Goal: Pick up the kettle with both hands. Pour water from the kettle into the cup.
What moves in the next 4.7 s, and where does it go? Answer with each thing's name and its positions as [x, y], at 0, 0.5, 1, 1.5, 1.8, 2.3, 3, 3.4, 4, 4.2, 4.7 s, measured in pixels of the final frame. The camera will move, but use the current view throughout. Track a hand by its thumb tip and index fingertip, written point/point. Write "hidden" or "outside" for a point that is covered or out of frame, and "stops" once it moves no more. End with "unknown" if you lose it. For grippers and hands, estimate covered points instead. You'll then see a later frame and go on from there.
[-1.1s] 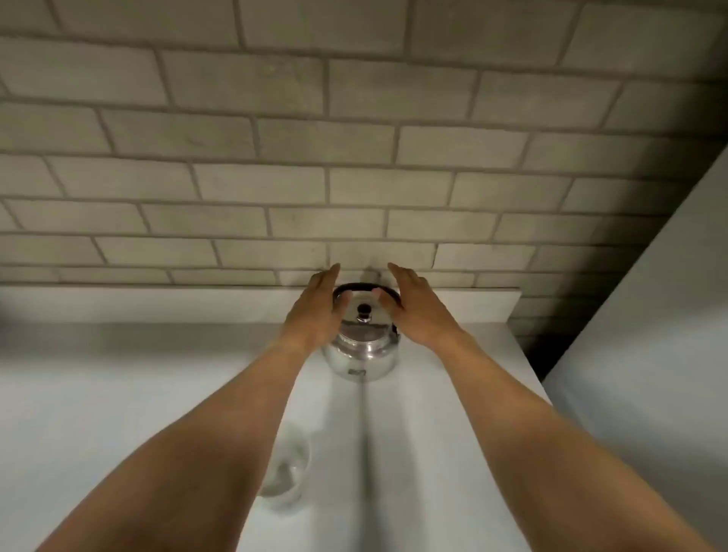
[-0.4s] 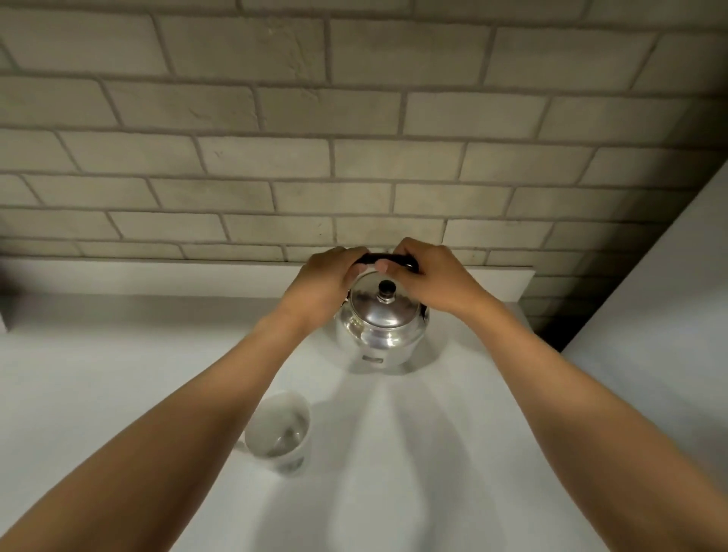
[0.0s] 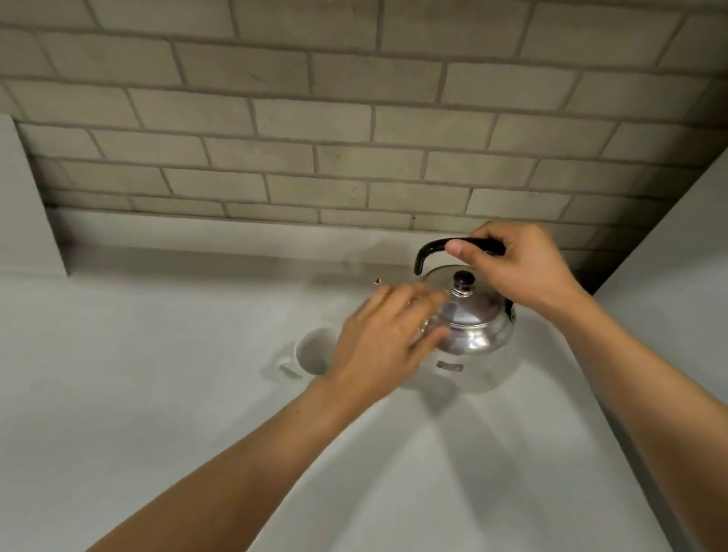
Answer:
silver metal kettle with black handle: [464, 318] [453, 358] [435, 348] [445, 339] [454, 338] [456, 336] [458, 332] [457, 330] [458, 327] [456, 328] [451, 328]
left hand: [442, 328]/[437, 294] [447, 371]/[425, 321] [421, 357]/[395, 313] [424, 348]/[398, 305] [432, 348]/[404, 306] [432, 347]/[404, 303] [428, 341]/[401, 300] [426, 340]/[401, 300] [425, 339]/[399, 298] [423, 340]/[396, 300] [418, 339]/[393, 301]
right hand: [451, 239]/[466, 256] [419, 279]/[430, 286] [344, 287]/[369, 279] [326, 290]/[362, 282] [331, 293]/[365, 284] [333, 292]/[366, 282] [328, 292]/[367, 282] [331, 289]/[365, 278] [331, 288]/[362, 273] [327, 291]/[362, 276] [321, 292]/[359, 278]

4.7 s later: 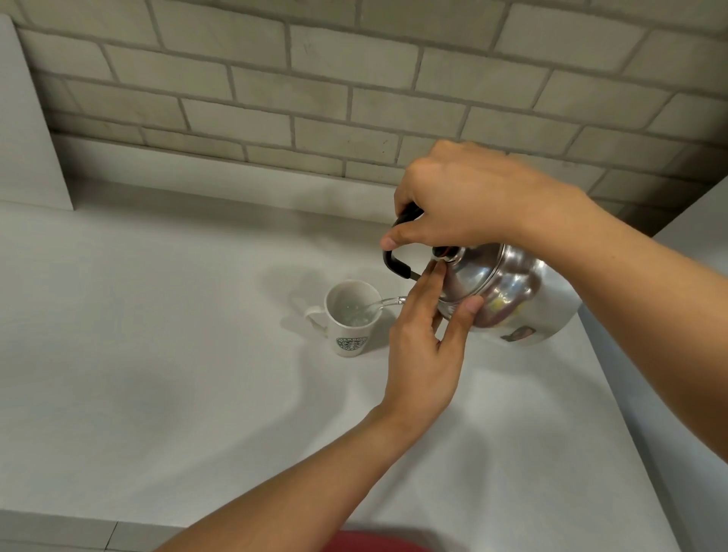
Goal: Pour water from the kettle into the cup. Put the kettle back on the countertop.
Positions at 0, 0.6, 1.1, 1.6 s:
silver metal kettle with black handle: [505, 285] [481, 312] [479, 307] [439, 239]
left hand: [470, 293]/[441, 255] [451, 313]/[447, 300] [454, 246]/[467, 224] [416, 188]/[427, 179]
right hand: [375, 238]/[410, 227] [451, 233]/[459, 235] [489, 239]/[489, 244] [486, 207]/[475, 195]

